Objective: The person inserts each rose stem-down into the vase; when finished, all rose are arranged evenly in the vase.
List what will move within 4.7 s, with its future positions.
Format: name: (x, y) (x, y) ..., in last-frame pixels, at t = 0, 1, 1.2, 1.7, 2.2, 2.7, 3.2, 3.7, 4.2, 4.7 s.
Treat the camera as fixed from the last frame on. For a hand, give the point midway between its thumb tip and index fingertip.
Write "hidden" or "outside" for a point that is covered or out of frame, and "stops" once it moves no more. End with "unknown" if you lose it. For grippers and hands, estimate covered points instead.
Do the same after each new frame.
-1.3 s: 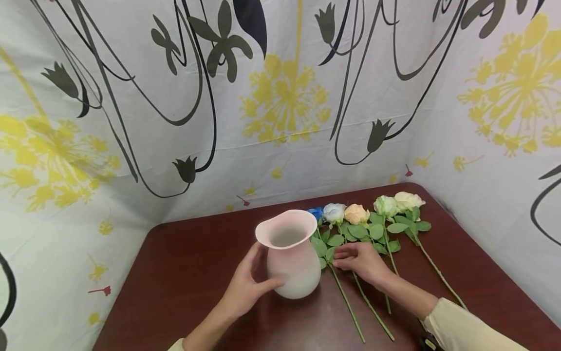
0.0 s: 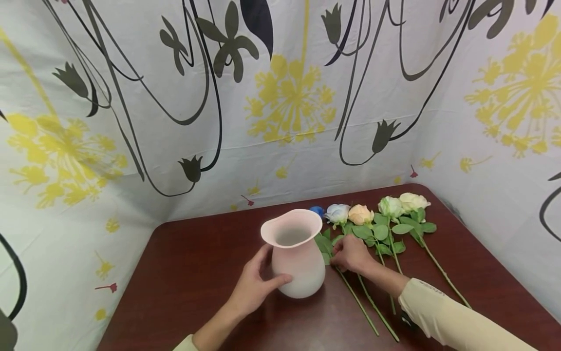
blue rose: (317, 211) (375, 139) (397, 121) (462, 90) (485, 76) (492, 71) (427, 94) (339, 126) (275, 156) (246, 200)
right hand: (337, 260) (358, 195) (370, 182) (395, 156) (400, 151) (401, 146) (365, 168) (320, 204) (304, 222) (291, 233)

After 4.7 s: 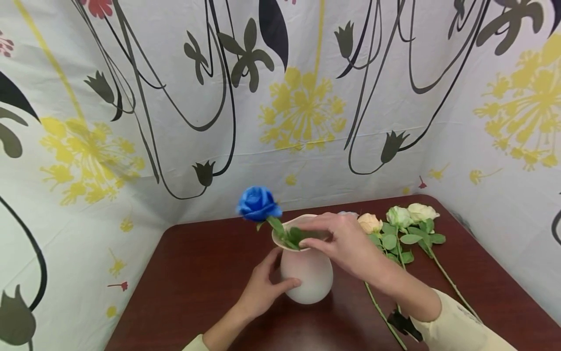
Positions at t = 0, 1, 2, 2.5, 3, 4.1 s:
right hand: (302, 236) (333, 210) (361, 230) (363, 244) (362, 251) (359, 247)

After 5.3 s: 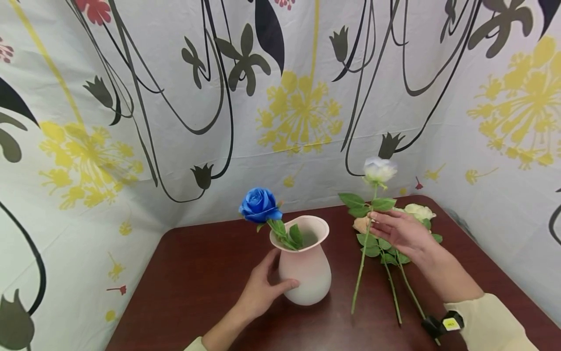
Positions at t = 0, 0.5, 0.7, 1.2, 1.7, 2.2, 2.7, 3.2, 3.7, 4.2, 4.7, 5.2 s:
bluish-white rose: (380, 171) (442, 144) (457, 135) (505, 108) (460, 92) (381, 109) (298, 176) (266, 217) (277, 213) (267, 216) (277, 213) (277, 213)
right hand: (379, 213) (417, 184) unknown

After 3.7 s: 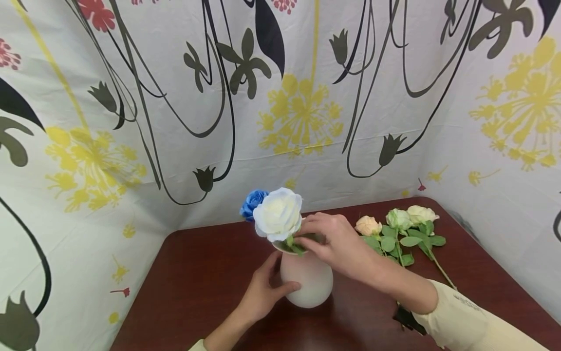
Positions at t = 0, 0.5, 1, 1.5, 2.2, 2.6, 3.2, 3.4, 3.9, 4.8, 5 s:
peach rose: (368, 226) (368, 226) (368, 226) (368, 226) (368, 226) (369, 227) (365, 230) (363, 227) (366, 214) (403, 159) (428, 139)
right hand: (297, 242) (292, 245) (315, 222) (364, 195) (385, 226) (385, 237) (380, 246) (378, 245) (377, 233) (406, 185) (422, 168)

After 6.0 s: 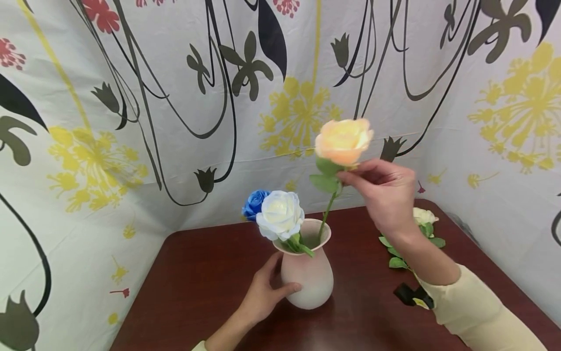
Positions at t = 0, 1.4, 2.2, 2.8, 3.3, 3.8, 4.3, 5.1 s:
peach rose: (344, 141) (305, 208) stops
pale green rose: (394, 220) (394, 220) (394, 220) (394, 220) (394, 220) (394, 220) (396, 221) (393, 181)
right hand: (348, 175) (315, 233) (365, 204) (406, 206) (412, 234) (411, 246) (408, 250) (404, 221)

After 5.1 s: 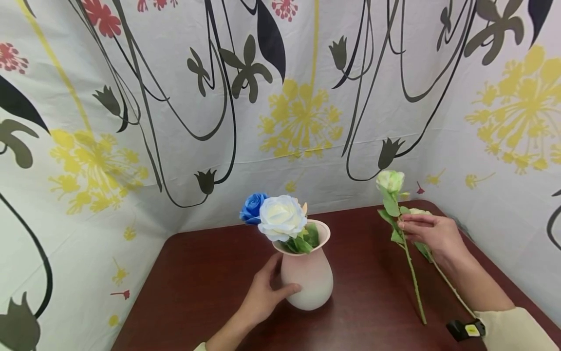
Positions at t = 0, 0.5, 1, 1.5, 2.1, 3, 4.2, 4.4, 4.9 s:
pale green rose: (390, 181) (423, 148) (435, 129) (449, 107) (370, 120) (310, 171) (301, 187) stops
right hand: (403, 221) (419, 192) unknown

